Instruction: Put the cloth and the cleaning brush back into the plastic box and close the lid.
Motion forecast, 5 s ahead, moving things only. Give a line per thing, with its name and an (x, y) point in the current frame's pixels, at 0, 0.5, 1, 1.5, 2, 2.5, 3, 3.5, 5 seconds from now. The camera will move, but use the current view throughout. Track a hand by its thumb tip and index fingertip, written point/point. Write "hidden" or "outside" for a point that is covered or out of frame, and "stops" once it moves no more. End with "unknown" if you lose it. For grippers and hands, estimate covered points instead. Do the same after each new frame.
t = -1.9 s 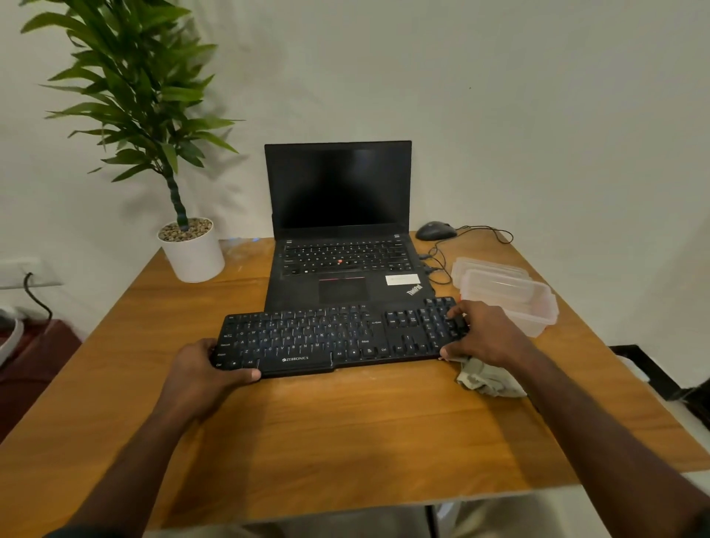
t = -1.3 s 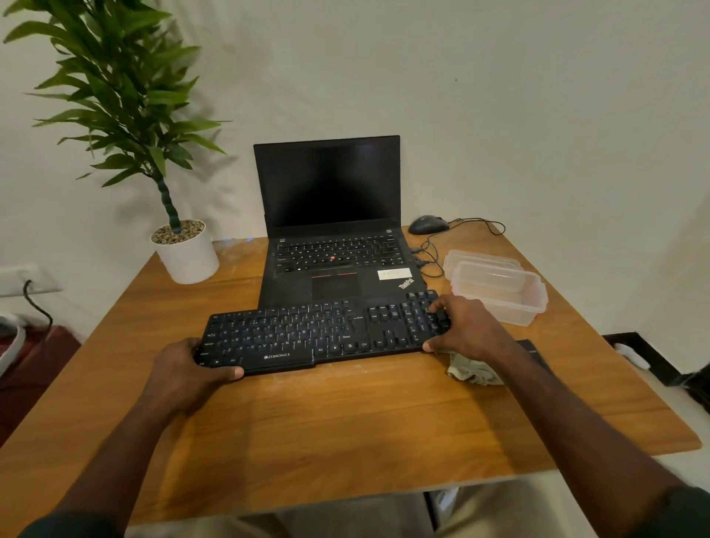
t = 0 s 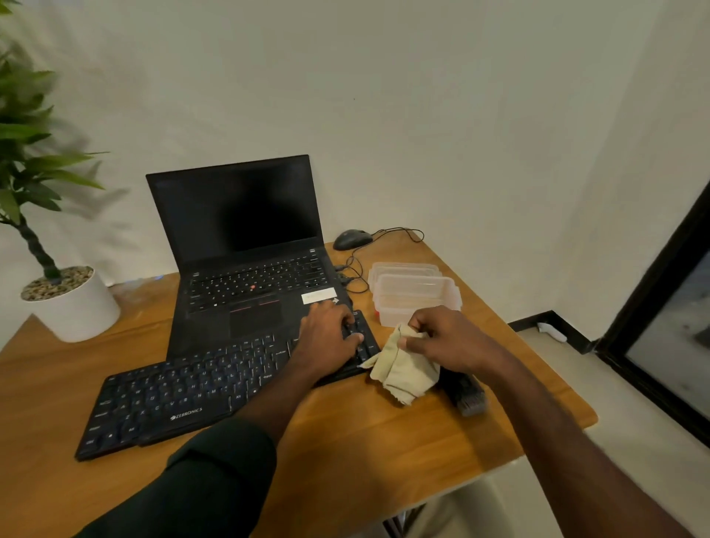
pale yellow cloth: (404, 365) (410, 339) (420, 320) (435, 277) (417, 286) (412, 291) stops
black cleaning brush: (461, 390) (461, 390) (461, 390) (461, 390) (461, 390) (461, 390) (460, 379) (425, 328) (434, 271)
left hand: (363, 333)/(353, 323) (414, 324)/(401, 296) (405, 299)/(402, 292) (392, 271)/(389, 267) (395, 285)/(386, 280) (395, 269)/(391, 268) (404, 291)/(401, 291) (390, 286)/(391, 294) (383, 275)/(382, 286)
right hand: (398, 340)/(407, 340) (397, 314)/(408, 315) (407, 316)/(411, 298) (437, 276)/(444, 264) (420, 294)/(434, 275) (421, 291)/(416, 289) (432, 358)/(441, 335) (420, 311)/(437, 307) (443, 256)/(420, 261)

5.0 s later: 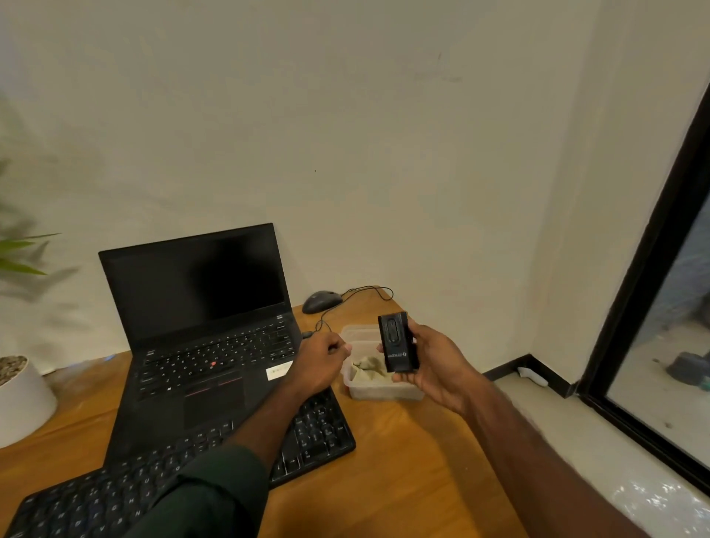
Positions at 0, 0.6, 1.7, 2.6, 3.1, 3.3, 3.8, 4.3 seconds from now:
black cleaning brush: (398, 343) (380, 369) (386, 368) hidden hidden hidden hidden hidden
clear plastic lid: (364, 334) (364, 334) (377, 323) (386, 358) (385, 360) (386, 365) (385, 365) (390, 361)
left hand: (349, 345)/(349, 357) (336, 337)/(339, 343) (336, 319)/(334, 329) (346, 362)/(344, 358) (347, 359)/(344, 369) (347, 361)/(344, 370) (346, 363)/(344, 370) (354, 356)/(352, 372)
right hand: (407, 324)/(385, 329) (374, 371)/(379, 352) (423, 318)/(419, 311) (424, 353)/(430, 339) (424, 348)/(429, 343) (423, 359)/(426, 372) (421, 362)/(421, 365) (431, 362)/(428, 366)

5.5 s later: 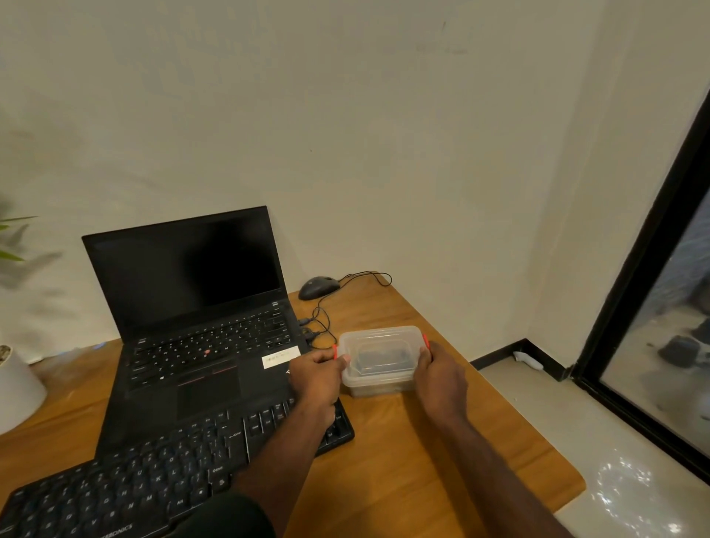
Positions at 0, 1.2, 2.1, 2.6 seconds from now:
clear plastic box: (383, 367) (350, 291) (347, 306) (347, 306)
clear plastic lid: (383, 354) (349, 283) (345, 298) (345, 298)
left hand: (347, 359)/(340, 349) (328, 305)/(330, 293) (228, 380)/(228, 392) (199, 382)/(200, 389)
right hand: (423, 346)/(420, 344) (378, 294)/(375, 282) (324, 352)/(319, 348) (294, 350)/(292, 345)

